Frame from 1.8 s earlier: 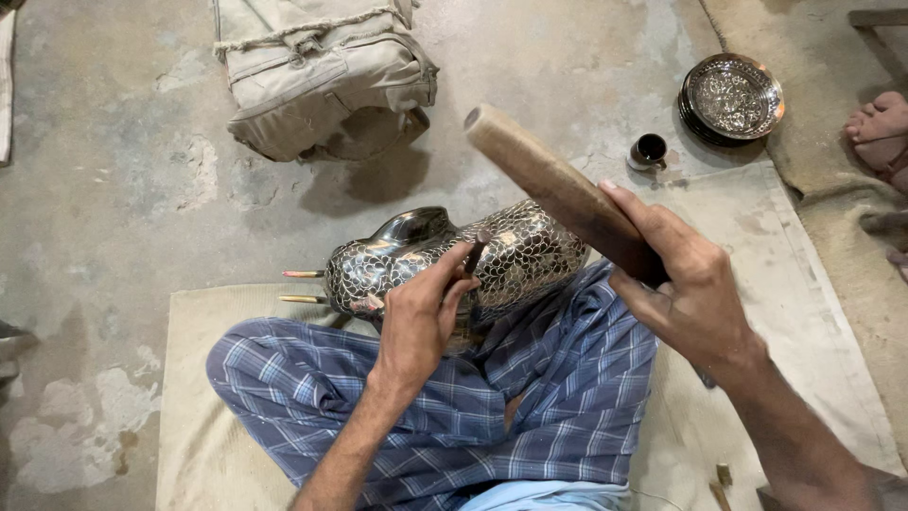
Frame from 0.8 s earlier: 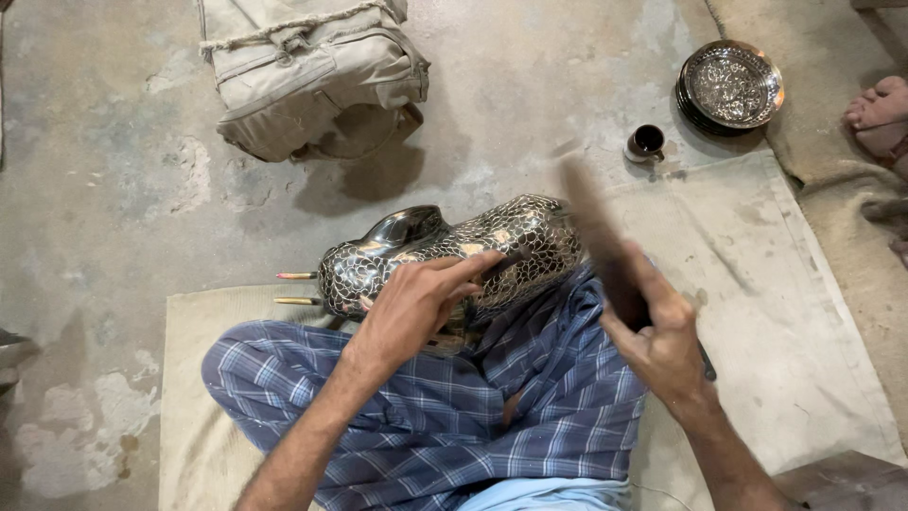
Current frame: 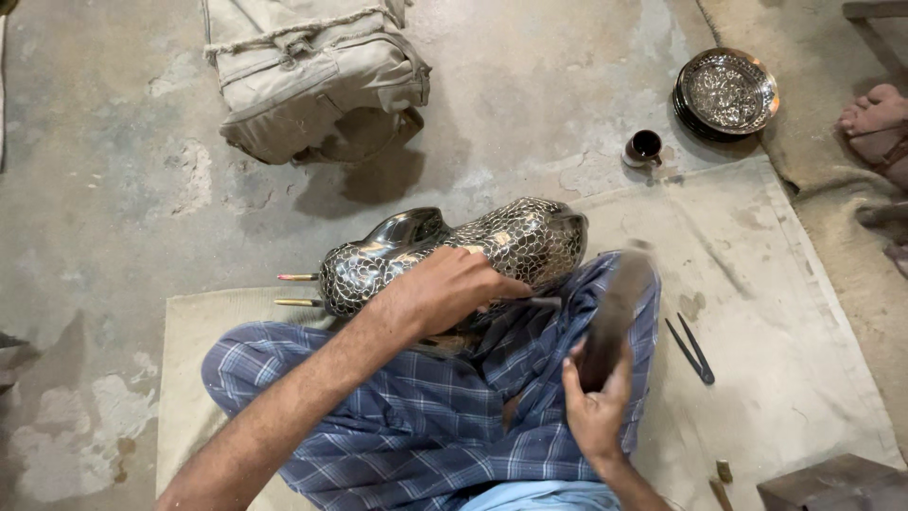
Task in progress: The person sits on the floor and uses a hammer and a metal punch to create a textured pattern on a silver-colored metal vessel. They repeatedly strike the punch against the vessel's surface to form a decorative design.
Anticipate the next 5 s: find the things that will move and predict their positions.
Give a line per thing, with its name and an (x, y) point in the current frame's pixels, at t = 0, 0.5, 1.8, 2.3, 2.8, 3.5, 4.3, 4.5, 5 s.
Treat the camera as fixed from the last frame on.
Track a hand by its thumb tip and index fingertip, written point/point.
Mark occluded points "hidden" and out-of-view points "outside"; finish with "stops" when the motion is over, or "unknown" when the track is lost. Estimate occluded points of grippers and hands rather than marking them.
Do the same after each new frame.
wooden mallet stick: (607, 338) (619, 326) (611, 256) (599, 275) (578, 272) (583, 265) (610, 300) (610, 298) (624, 327)
metal punch: (522, 299) (524, 290) (476, 273) (463, 280) (485, 263) (490, 270) (508, 281) (515, 281) (525, 296)
left hand: (490, 289)/(530, 284) (474, 288)/(524, 268) (453, 295)/(473, 257) (459, 295)/(464, 257) (473, 285)/(487, 243) (476, 291)/(496, 254) (471, 294)/(510, 266) (459, 291)/(511, 266) (469, 305)/(526, 281)
right hand: (567, 362)/(602, 322) (568, 353)/(605, 315) (613, 280)/(615, 227) (620, 286)/(605, 240) (600, 309)/(590, 246) (607, 291)/(602, 239) (582, 316)/(598, 282) (585, 319)/(609, 283) (567, 336)/(593, 318)

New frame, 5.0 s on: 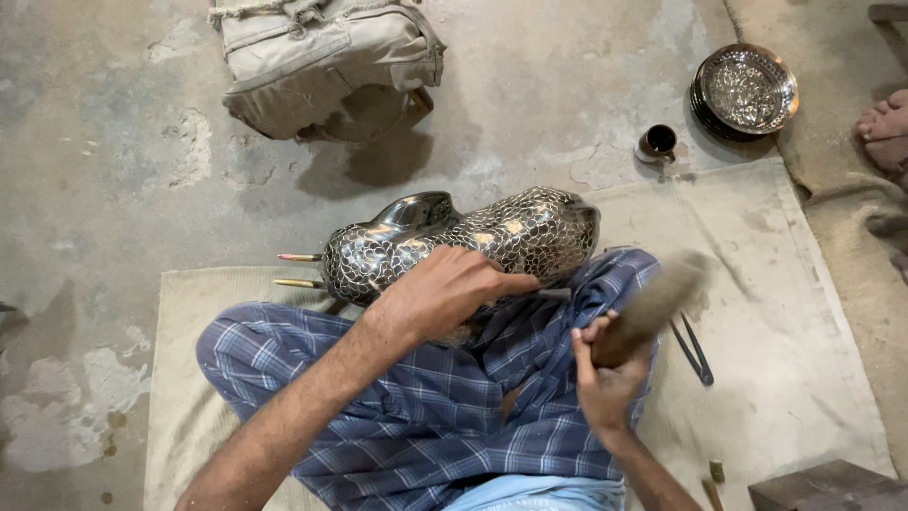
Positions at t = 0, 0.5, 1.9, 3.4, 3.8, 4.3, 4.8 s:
wooden mallet stick: (631, 326) (610, 311) (624, 244) (623, 262) (615, 275) (616, 281) (621, 280)
metal punch: (533, 291) (513, 249) (431, 280) hidden hidden hidden hidden
left hand: (475, 298)/(535, 276) (477, 278)/(508, 234) (456, 275)/(432, 257) (464, 284)/(462, 264) (459, 283)/(468, 267) (457, 287)/(474, 265) (460, 288)/(474, 259)
right hand: (573, 333)/(600, 316) (573, 335)/(592, 320) (626, 238)/(573, 224) (646, 279)/(626, 239) (642, 284)/(631, 253) (632, 282)/(629, 259) (647, 286)/(633, 259)

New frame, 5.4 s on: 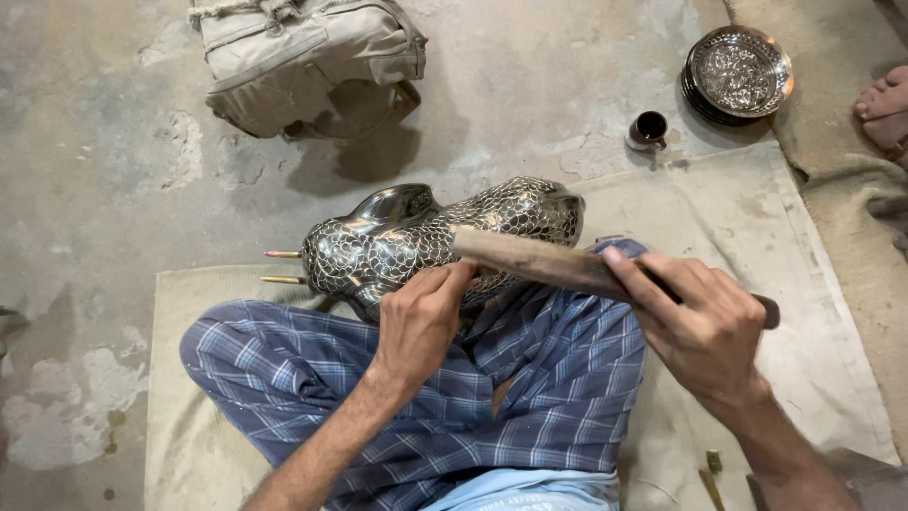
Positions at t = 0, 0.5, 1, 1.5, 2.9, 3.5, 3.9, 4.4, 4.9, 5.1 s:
wooden mallet stick: (610, 278) (622, 278) (591, 264) (614, 235) (597, 255) (627, 245) (617, 265) (638, 272) (584, 303) (588, 312)
metal punch: hidden (468, 265) (434, 253) (440, 260) (459, 260) (489, 251) (506, 253) (515, 259) (528, 269) (531, 270)
left hand: (463, 282)/(469, 258) (460, 275)/(466, 254) (443, 273)/(434, 233) (444, 277)/(437, 239) (458, 281)/(459, 241) (464, 277)/(483, 236) (478, 280)/(505, 237) (462, 271)/(511, 237) (477, 263)/(529, 251) (476, 272)/(530, 254)
right hand: (626, 290)/(629, 252) (647, 297)/(621, 252) (606, 296)/(592, 240) (615, 270)/(609, 208) (611, 275)/(581, 227) (608, 276)/(619, 209) (604, 299)/(621, 239) (597, 310)/(626, 254) (573, 344)/(602, 295) (568, 349)/(612, 297)

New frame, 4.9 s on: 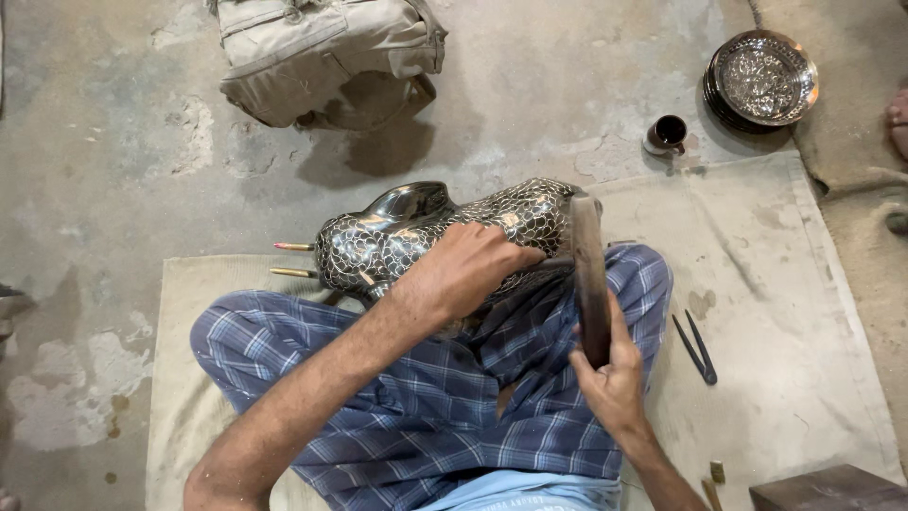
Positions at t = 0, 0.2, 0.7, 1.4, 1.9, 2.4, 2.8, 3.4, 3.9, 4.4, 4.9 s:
wooden mallet stick: (593, 301) (597, 310) (607, 285) (622, 265) (645, 259) (658, 280) (628, 328) (597, 308) (626, 253) (592, 253) (600, 257)
metal punch: (539, 264) (542, 265) (476, 254) (484, 261) (500, 254) (519, 261) (537, 281) (492, 242) (485, 251) (481, 260) (482, 260)
left hand: (488, 257)/(540, 246) (486, 266)/(541, 249) (469, 277)/(472, 234) (472, 279)/(488, 245) (479, 276)/(502, 236) (474, 274)/(524, 246) (478, 276)/(537, 266) (472, 272)/(495, 225) (471, 279)/(485, 236) (462, 280)/(482, 242) (463, 279)/(479, 242)
right hand: (580, 341)/(612, 293) (576, 346)/(622, 295) (596, 314)/(617, 252) (636, 282)/(633, 231) (633, 283)/(649, 223) (607, 311)/(636, 271) (581, 346)/(621, 309) (564, 358)/(617, 303) (623, 287)/(651, 232) (614, 275)/(607, 219) (627, 283)/(625, 222)

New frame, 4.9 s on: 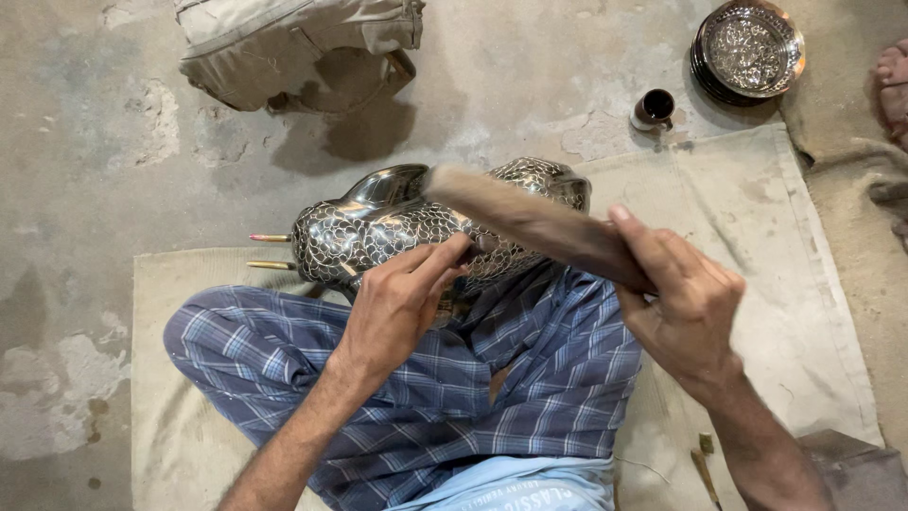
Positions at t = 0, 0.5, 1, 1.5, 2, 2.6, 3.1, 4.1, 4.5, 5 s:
wooden mallet stick: (593, 247) (593, 245) (599, 253) (594, 244) (593, 245) (612, 246) (634, 244) (631, 248) (607, 264) (626, 295)
metal punch: (471, 253) (487, 238) (490, 242) (482, 241) (474, 238) (471, 233) (477, 236) (498, 234) (514, 235) (528, 253)
left hand: (451, 273)/(467, 234) (473, 264)/(485, 220) (462, 260)/(495, 226) (463, 265)/(481, 224) (459, 266)/(470, 223) (461, 256)/(468, 211) (466, 260)/(473, 221) (470, 257)/(492, 219) (453, 265)/(503, 219) (466, 259)/(525, 236)
right hand: (619, 273)/(619, 211) (590, 280)/(603, 216) (617, 268)/(633, 210) (611, 265)/(601, 205) (614, 264)/(608, 214) (629, 280)/(628, 220) (625, 281)/(646, 208) (622, 276)/(640, 214) (605, 296)/(627, 233) (583, 321)/(623, 269)

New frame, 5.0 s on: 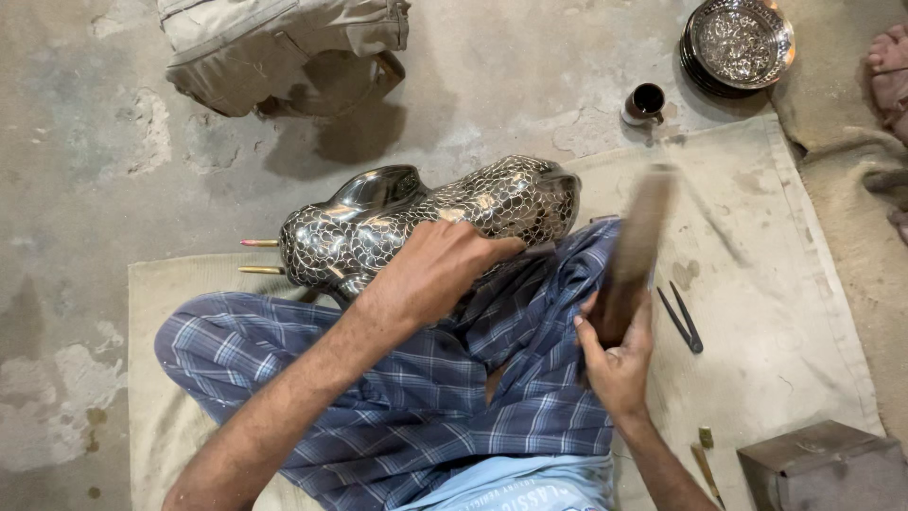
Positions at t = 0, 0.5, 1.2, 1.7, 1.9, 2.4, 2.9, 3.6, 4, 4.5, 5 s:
wooden mallet stick: (621, 291) (602, 282) (618, 269) (620, 268) (658, 279) (614, 281) (603, 302) (571, 326) (559, 331) stops
metal punch: (522, 251) (483, 235) (489, 241) (499, 233) (499, 239) (495, 237) (491, 203) (515, 266) (515, 271) (515, 267) (515, 254)
left hand: (460, 259)/(519, 234) (467, 264)/(480, 223) (462, 265)/(481, 228) (472, 263)/(485, 223) (463, 262)/(486, 227) (471, 265)/(497, 216) (472, 238)/(500, 187) (479, 273)/(518, 253) (476, 269)/(519, 258) (477, 255)/(519, 248) (480, 236)/(505, 236)
right hand: (579, 318)/(618, 265) (591, 320)/(612, 256) (630, 287)/(654, 231) (636, 304)/(639, 237) (627, 298)/(653, 240) (615, 326)/(627, 257) (582, 346)/(612, 280) (524, 362)/(537, 350) (507, 369)/(524, 356) stops

